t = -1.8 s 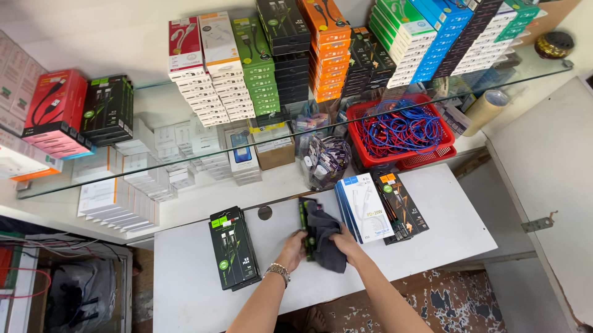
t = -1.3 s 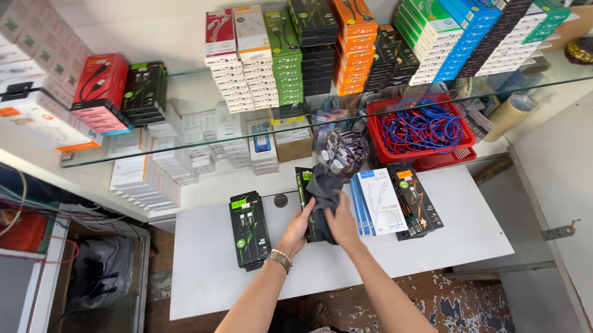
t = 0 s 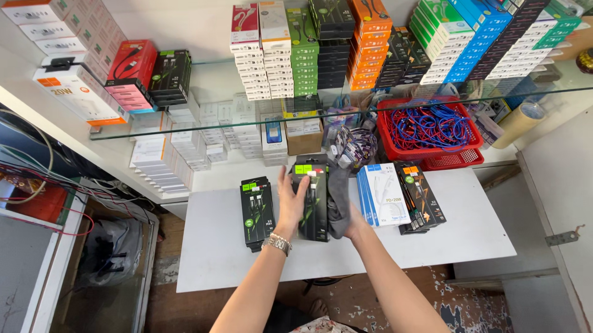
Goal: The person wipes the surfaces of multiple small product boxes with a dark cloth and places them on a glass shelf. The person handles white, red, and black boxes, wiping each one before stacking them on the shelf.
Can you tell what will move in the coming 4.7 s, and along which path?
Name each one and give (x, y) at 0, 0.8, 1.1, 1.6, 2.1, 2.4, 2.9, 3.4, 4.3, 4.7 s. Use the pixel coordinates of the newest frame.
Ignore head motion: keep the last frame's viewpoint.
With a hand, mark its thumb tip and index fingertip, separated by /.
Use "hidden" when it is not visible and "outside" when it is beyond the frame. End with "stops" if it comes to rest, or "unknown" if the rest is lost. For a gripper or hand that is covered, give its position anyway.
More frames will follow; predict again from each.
bunch of black-and-green cable boxes: (311, 201) (254, 204) (253, 206) (252, 182) (251, 201) (248, 189) (180, 103) (163, 66) (164, 62) (161, 56)
left hand: (307, 179)/(298, 173) (248, 193)/(234, 185) (247, 203)/(237, 206) (245, 191)/(233, 177) (247, 220)/(236, 195) (243, 210)/(230, 189) (170, 121)/(169, 120) (158, 90)/(164, 91) (160, 84)/(171, 83) (206, 135)/(214, 131)
right hand: (332, 186)/(317, 187) (266, 217)/(267, 203) (262, 211)/(274, 204) (260, 206)/(267, 183) (263, 219)/(263, 195) (258, 208)/(255, 191) (198, 126)/(201, 124) (175, 76)/(186, 85) (188, 81)/(197, 85) (222, 117)/(218, 119)

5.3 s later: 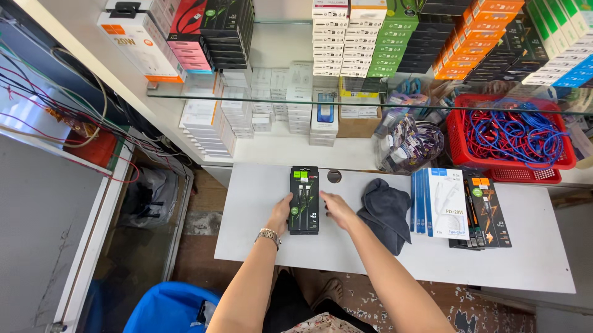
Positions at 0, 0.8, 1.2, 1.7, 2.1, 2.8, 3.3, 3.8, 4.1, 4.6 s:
bunch of black-and-green cable boxes: (304, 199) (285, 142) (244, 57) outside outside outside stops
bunch of black-and-green cable boxes: hidden (305, 201) (305, 201) (305, 201) (305, 201) (305, 201) (305, 201) (305, 204) (322, 186) (332, 158)
left hand: (291, 195)/(296, 200) (277, 150)/(271, 140) (227, 82)/(217, 75) outside outside (220, 46)/(214, 32) (282, 148)/(275, 143) (295, 199)/(288, 195) (314, 197)/(310, 179) (327, 164)/(322, 154)
right hand: (321, 191)/(321, 197) (300, 164)/(297, 153) (256, 85)/(259, 75) outside/(234, 1) (225, 3)/outside (252, 31)/(254, 29) (312, 139)/(305, 141) (316, 205)/(316, 201) (332, 200)/(338, 182) (344, 165)/(343, 156)

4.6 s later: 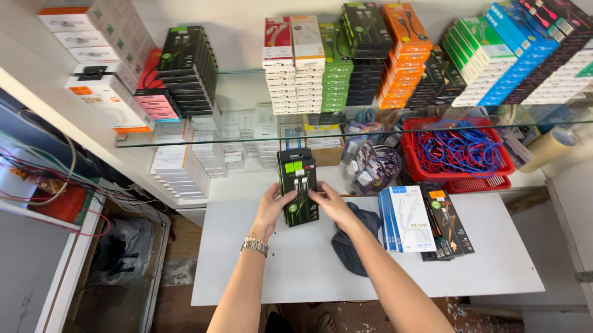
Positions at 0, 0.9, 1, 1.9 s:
bunch of black-and-green cable boxes: (298, 188) (176, 42) (170, 40) (174, 35)
left hand: (294, 194)/(289, 185) (160, 65)/(152, 56) (154, 52)/(148, 48) (149, 44)/(155, 43)
right hand: (310, 193)/(309, 185) (195, 67)/(200, 60) (186, 52)/(190, 50) (189, 48)/(205, 46)

